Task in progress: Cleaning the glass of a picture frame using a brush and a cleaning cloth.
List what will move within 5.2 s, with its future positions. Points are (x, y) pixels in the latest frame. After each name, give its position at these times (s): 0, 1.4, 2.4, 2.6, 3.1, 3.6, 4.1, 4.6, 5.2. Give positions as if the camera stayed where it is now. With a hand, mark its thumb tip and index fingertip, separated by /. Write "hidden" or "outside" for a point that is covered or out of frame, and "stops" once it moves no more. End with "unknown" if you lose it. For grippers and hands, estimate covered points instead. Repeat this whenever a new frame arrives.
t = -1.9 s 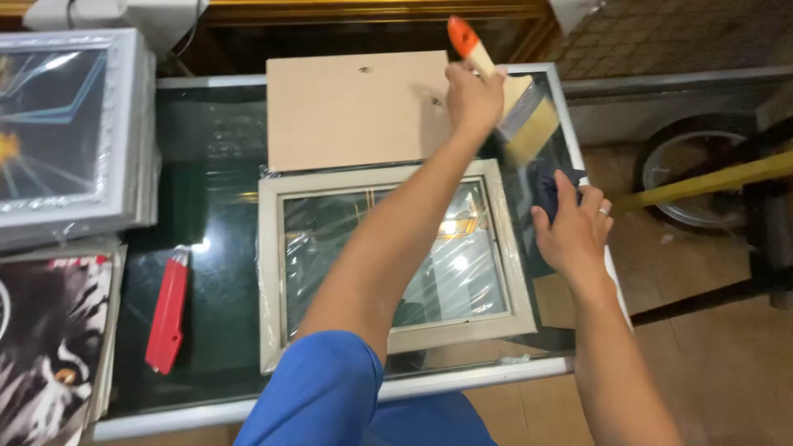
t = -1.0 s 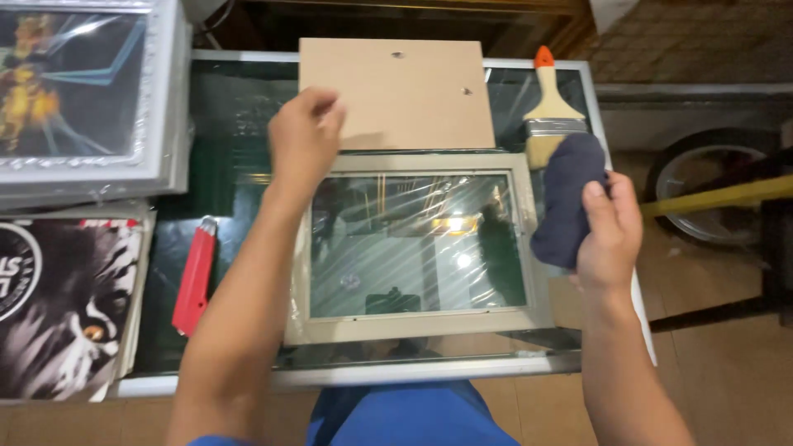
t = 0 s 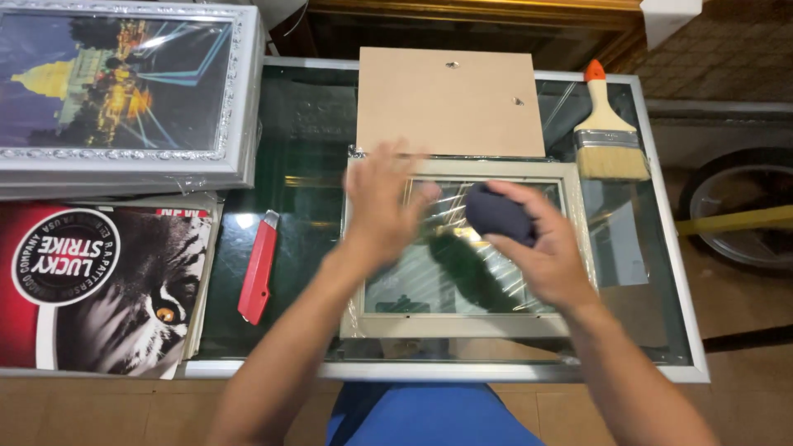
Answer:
dark blue cleaning cloth: (498, 214) (373, 220) (543, 263) (413, 269) (521, 269) (526, 234) (373, 229) (518, 231) (541, 204)
left hand: (437, 187)/(430, 153) (372, 178)/(360, 159) (366, 177)/(349, 165) (364, 176)/(348, 164) (372, 174)/(352, 164) (370, 174)/(353, 165) (361, 170)/(351, 168) stops
right hand: (483, 242)/(492, 179) (375, 246)/(378, 203) (532, 272)/(549, 249) (416, 300)/(412, 254) (516, 296)/(528, 257) (515, 251)/(533, 225) (389, 244)/(375, 215) (511, 249)/(526, 225) (536, 216)/(553, 197)

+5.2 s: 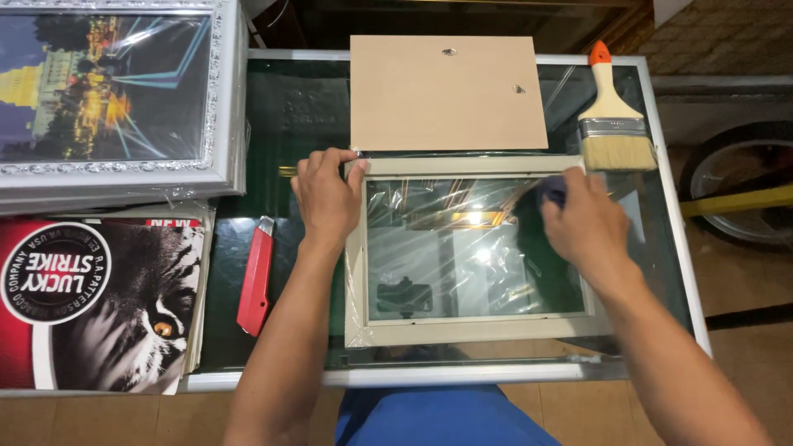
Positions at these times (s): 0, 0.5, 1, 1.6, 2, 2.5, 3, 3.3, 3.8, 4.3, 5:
dark blue cleaning cloth: (554, 193) (401, 200) (564, 209) (523, 229) (390, 242) (527, 238) (527, 265) (448, 266) (380, 252) (377, 189) (550, 254)
right hand: (550, 206)/(566, 186) (383, 227)/(391, 214) (550, 235)/(551, 205) (513, 252)/(513, 221) (385, 273)/(378, 233) (519, 258)/(529, 224) (519, 293)/(521, 251) (452, 297)/(440, 258) (394, 273)/(371, 246) (383, 208)/(374, 179) (556, 283)/(543, 250)

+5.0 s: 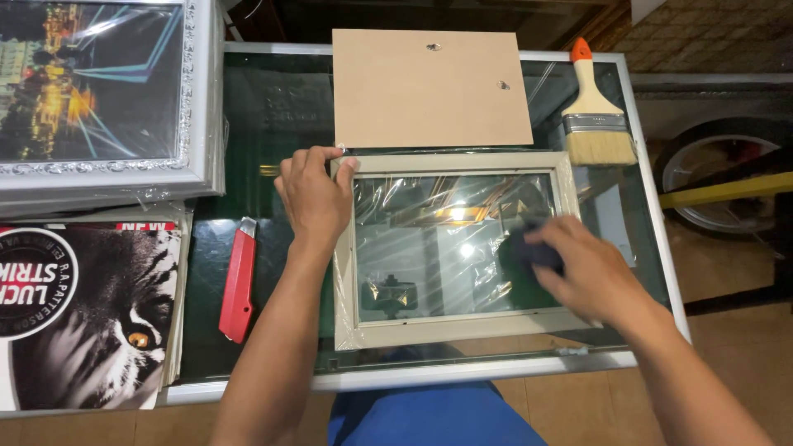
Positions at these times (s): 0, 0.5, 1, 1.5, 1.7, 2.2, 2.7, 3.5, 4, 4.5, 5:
dark blue cleaning cloth: (535, 250) (396, 286) (437, 264) (540, 237) (411, 244) (534, 220) (479, 212) (394, 303) (389, 191) (540, 182) (522, 286)
right hand: (542, 279)/(529, 246) (409, 314)/(391, 288) (429, 279)/(439, 250) (531, 249)/(554, 231) (406, 258)/(419, 236) (525, 231)/(549, 211) (474, 224)/(484, 201) (411, 326)/(391, 297) (388, 210)/(393, 184) (539, 189)/(548, 174) (540, 310)/(514, 275)

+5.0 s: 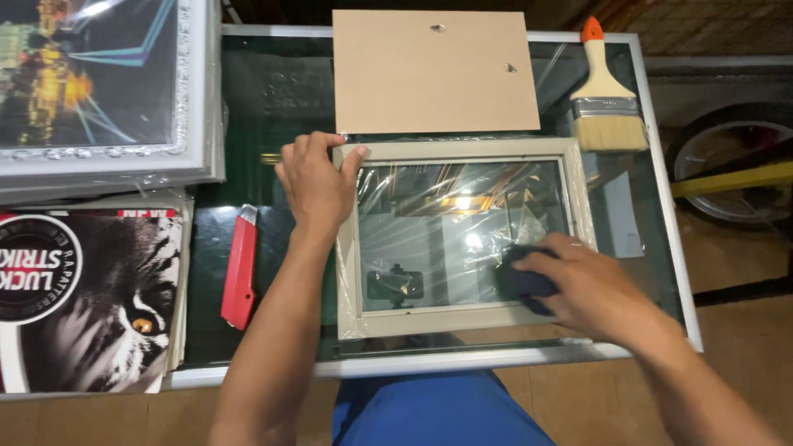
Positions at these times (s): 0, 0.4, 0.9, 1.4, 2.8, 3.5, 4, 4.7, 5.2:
dark blue cleaning cloth: (530, 278) (407, 285) (472, 264) (547, 239) (542, 205) (390, 313) (417, 191) (557, 281) (387, 286)
left hand: (360, 151)/(340, 145) (366, 156)/(343, 149) (366, 157)/(342, 149) (365, 156)/(342, 149) (366, 157)/(343, 150) (341, 151)/(340, 149) (364, 158)/(342, 148) stops
right hand: (549, 302)/(522, 267) (432, 316)/(401, 281) (485, 292)/(463, 250) (539, 247)/(549, 224) (542, 208)/(543, 185) (414, 320)/(381, 298) (418, 196)/(419, 176) (578, 292)/(547, 262) (411, 300)/(376, 274)

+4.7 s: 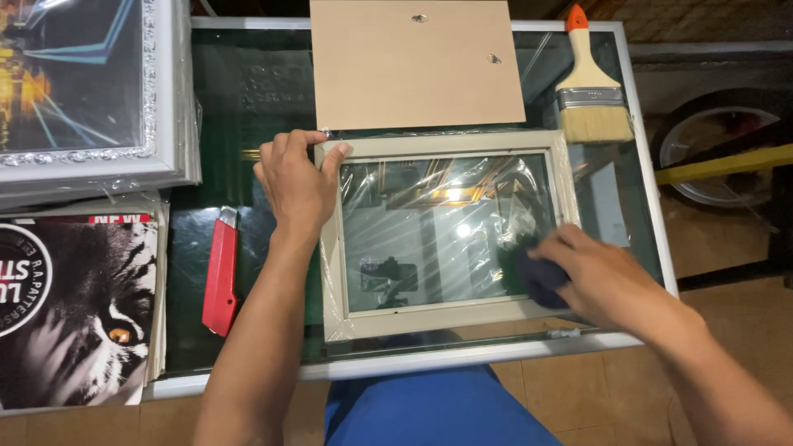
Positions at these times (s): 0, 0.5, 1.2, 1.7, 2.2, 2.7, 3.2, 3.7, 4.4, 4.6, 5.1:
dark blue cleaning cloth: (544, 275) (373, 286) (381, 256) (505, 232) (491, 226) (373, 203) (418, 187) (376, 305) (471, 180) (540, 161) (552, 296)
right hand: (565, 286)/(533, 256) (398, 299)/(361, 274) (400, 294)/(377, 250) (518, 252)/(516, 212) (504, 241)/(496, 205) (362, 232)/(371, 201) (409, 193)/(417, 175) (389, 332)/(372, 296) (468, 180)/(476, 168) (535, 163)/(545, 153) (552, 308)/(547, 293)

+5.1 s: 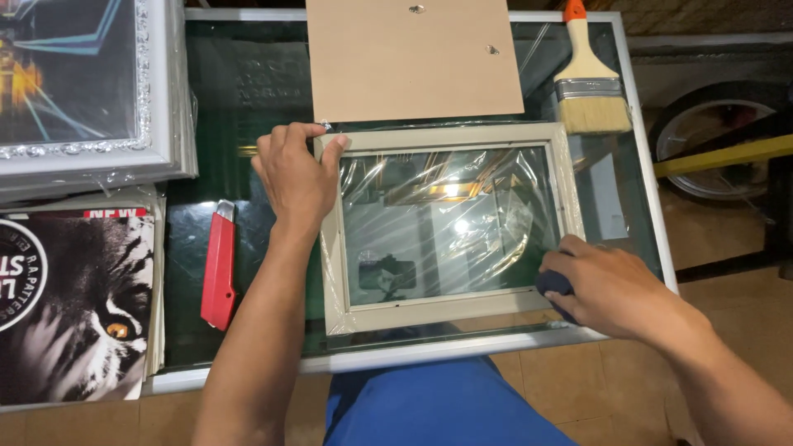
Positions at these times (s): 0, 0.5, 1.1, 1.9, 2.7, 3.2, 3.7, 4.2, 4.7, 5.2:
dark blue cleaning cloth: (555, 286) (381, 277) (355, 247) (437, 180) (370, 245) (427, 224) (423, 235) (475, 235) (525, 170) (355, 176)
left hand: (339, 141)/(320, 134) (347, 146)/(323, 138) (347, 144)/(323, 137) (346, 143)/(324, 137) (325, 135)/(328, 134) (438, 225)/(417, 176) (385, 211)/(403, 196) (469, 263)/(465, 246) (335, 143)/(334, 132) (331, 145)/(335, 139)
right hand: (555, 298)/(550, 283) (398, 300)/(365, 273) (350, 260)/(361, 237) (429, 186)/(442, 174) (398, 264)/(364, 243) (468, 237)/(453, 193) (444, 242)/(441, 202) (478, 248)/(478, 192) (521, 191)/(534, 152) (364, 198)/(355, 167)

